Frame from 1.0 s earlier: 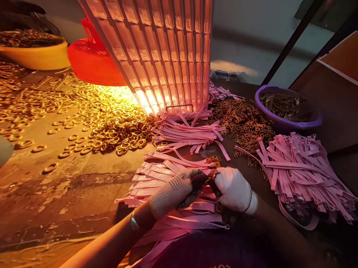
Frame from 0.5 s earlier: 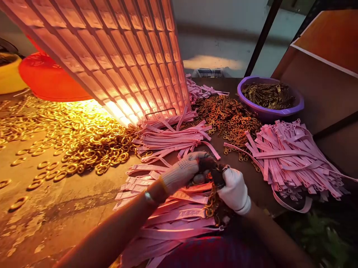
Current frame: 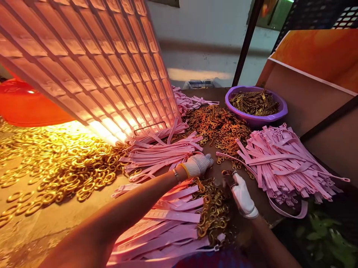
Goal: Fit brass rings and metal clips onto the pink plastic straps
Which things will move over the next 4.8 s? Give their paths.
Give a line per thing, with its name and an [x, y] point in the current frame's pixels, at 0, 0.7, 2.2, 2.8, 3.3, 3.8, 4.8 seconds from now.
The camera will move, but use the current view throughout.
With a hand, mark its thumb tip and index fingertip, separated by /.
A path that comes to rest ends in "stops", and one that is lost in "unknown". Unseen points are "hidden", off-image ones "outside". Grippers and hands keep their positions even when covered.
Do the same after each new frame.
brass clip with ring: [205, 185] [194, 191] [204, 209] hidden hidden hidden hidden
handful of metal clips: hidden hidden hidden [233, 130] [190, 200] [201, 220] [201, 210]
brass rings: hidden hidden hidden [149, 235] hidden hidden [185, 221]
left hand: [207, 169]/[209, 166] [190, 201]/[185, 213] [140, 220]/[141, 209] [168, 200]/[178, 195] [185, 207]/[186, 218] [186, 223]/[195, 219] [185, 211]/[188, 211]

